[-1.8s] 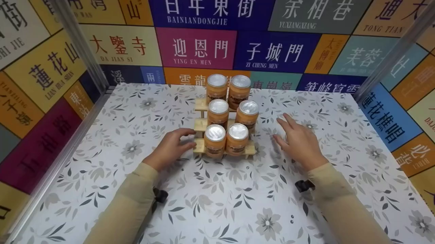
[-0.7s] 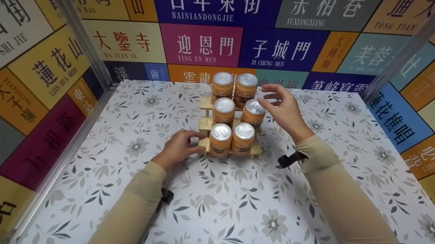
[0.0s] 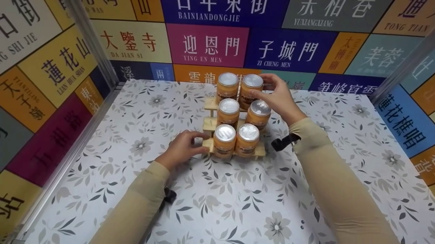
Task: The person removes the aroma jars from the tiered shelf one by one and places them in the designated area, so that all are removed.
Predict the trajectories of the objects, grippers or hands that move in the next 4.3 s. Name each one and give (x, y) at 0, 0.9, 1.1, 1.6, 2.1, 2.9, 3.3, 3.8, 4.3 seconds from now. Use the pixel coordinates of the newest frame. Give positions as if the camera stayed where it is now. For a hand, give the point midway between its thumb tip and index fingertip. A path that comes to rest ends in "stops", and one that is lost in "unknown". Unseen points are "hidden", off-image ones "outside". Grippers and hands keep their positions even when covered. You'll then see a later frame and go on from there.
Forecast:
orange jar with silver lid: (251, 89) (274, 89) (281, 93) (280, 110) (280, 120) stops
right hand: (258, 81) (281, 79) (289, 83) (287, 101) (287, 111) (290, 107) (290, 100) (280, 92) (264, 90)

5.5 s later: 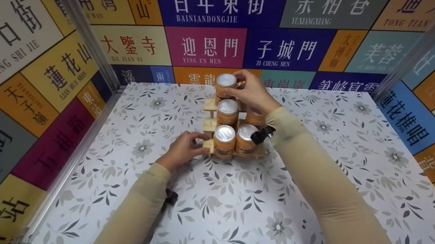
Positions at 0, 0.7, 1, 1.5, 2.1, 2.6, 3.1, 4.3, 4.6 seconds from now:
orange jar with silver lid: (226, 89) (234, 87) (245, 86) (268, 85) (284, 98) (288, 114) (287, 128) (282, 141) (282, 141)
right hand: (233, 80) (241, 80) (251, 77) (274, 76) (291, 89) (296, 103) (295, 119) (291, 133) (291, 133)

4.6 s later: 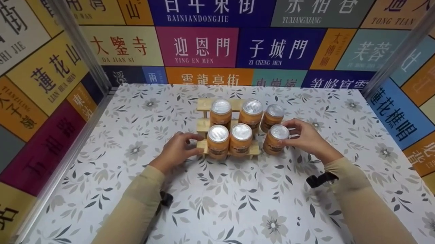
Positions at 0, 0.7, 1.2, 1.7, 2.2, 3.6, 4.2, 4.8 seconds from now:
orange jar with silver lid: (250, 116) (250, 116) (250, 116) (250, 116) (251, 116) (261, 116) (273, 122) (277, 134)
right hand: (284, 131) (280, 114) (271, 105) (263, 103) (258, 105) (268, 105) (280, 112) (284, 125)

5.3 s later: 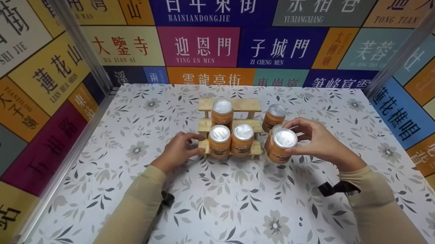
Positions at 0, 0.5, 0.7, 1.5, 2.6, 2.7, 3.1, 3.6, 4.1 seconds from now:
orange jar with silver lid: (281, 146) (280, 159) (281, 160) (281, 162) stops
right hand: (288, 138) (288, 150) (289, 153) (290, 155) (264, 122) (260, 119) (246, 109) (235, 105) (228, 105)

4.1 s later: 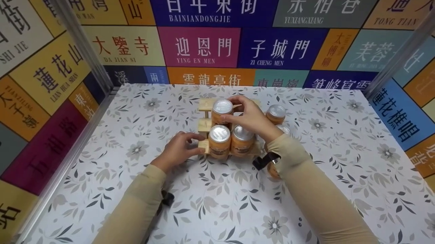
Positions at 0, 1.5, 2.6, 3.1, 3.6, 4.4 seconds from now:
orange jar with silver lid: (222, 115) (275, 102) (299, 115) (296, 120) stops
right hand: (228, 106) (282, 93) (308, 106) (304, 111) (304, 110) (294, 107)

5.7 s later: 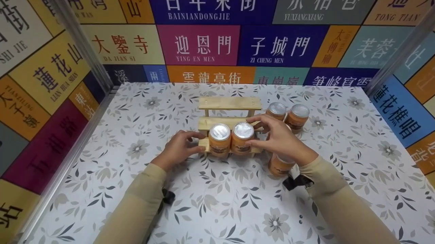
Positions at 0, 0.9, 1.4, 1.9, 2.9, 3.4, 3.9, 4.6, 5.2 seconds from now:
orange jar with silver lid: (242, 139) (243, 140) (253, 136) (270, 126) (308, 121) (303, 132) (301, 135) (301, 135) hidden
right hand: (250, 129) (247, 131) (258, 126) (276, 116) (315, 111) (311, 122) (308, 126) (303, 122) (277, 125)

